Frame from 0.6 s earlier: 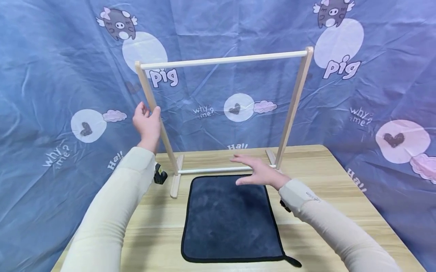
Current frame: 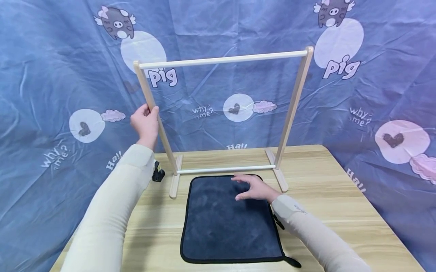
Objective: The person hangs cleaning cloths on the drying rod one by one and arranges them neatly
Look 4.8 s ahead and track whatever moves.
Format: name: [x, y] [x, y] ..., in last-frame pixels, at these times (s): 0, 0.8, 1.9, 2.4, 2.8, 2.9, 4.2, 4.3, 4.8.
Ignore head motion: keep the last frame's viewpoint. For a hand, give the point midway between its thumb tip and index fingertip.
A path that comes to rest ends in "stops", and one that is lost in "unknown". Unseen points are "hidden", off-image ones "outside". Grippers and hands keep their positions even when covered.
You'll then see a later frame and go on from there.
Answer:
right hand: [238, 190] [240, 196] [241, 203] [241, 204] [243, 206] [243, 206] [244, 200] [245, 199] [244, 195]

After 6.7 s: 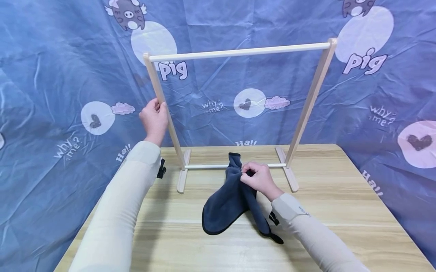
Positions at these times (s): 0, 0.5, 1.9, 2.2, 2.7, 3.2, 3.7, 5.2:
dark gray cleaning cloth: [236, 196] [237, 193] [240, 170] [241, 167] [243, 158] [246, 150] [249, 139] [256, 108]
right hand: [249, 175] [249, 171] [257, 148] [257, 145] [259, 135] [262, 126] [266, 114] [274, 76]

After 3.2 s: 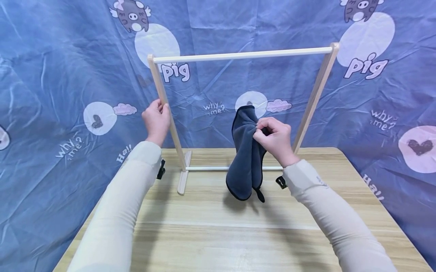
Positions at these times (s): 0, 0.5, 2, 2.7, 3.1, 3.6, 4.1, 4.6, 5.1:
dark gray cleaning cloth: [248, 152] [251, 141] [258, 111] [262, 103] [263, 99] [263, 96] [261, 89] [261, 87] [266, 87]
right hand: [265, 128] [268, 116] [277, 79] [279, 65] [279, 57] [278, 52] [280, 46] stops

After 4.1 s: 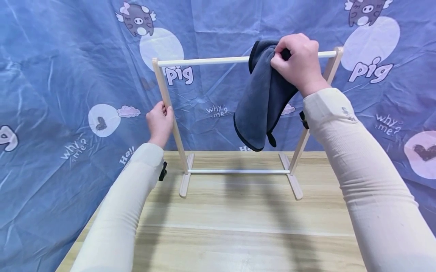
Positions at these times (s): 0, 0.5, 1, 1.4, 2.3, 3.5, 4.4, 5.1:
dark gray cleaning cloth: [265, 93] [265, 91] [269, 91] [269, 92] [269, 91] [270, 91] stops
left hand: [171, 104] [171, 105] [171, 105] [172, 105] [172, 104] [222, 105] [247, 106] [251, 106]

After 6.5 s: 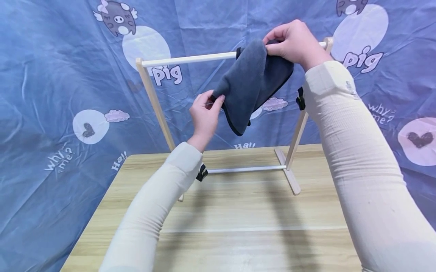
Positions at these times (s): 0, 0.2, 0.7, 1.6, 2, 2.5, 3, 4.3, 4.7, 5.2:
dark gray cleaning cloth: [253, 82] [251, 81] [244, 78] [240, 80] [237, 78] [236, 78] [235, 77] [237, 76] [237, 78] [239, 81]
left hand: [225, 93] [222, 89] [215, 75] [206, 70] [203, 60] [197, 48] [198, 44] [186, 46] [191, 47] [196, 31]

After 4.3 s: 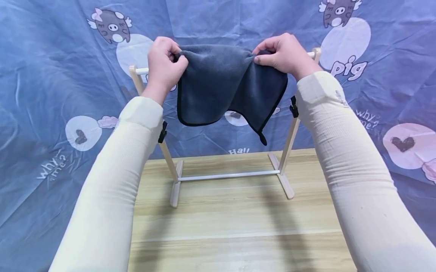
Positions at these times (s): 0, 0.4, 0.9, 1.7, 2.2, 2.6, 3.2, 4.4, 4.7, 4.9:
left hand: [181, 55] [185, 56] [190, 41] [188, 61] [187, 53] [186, 61] stops
right hand: [258, 55] [258, 56] [260, 56] [260, 57] [260, 57] [259, 56] [261, 54] [278, 46] [281, 51] [283, 51]

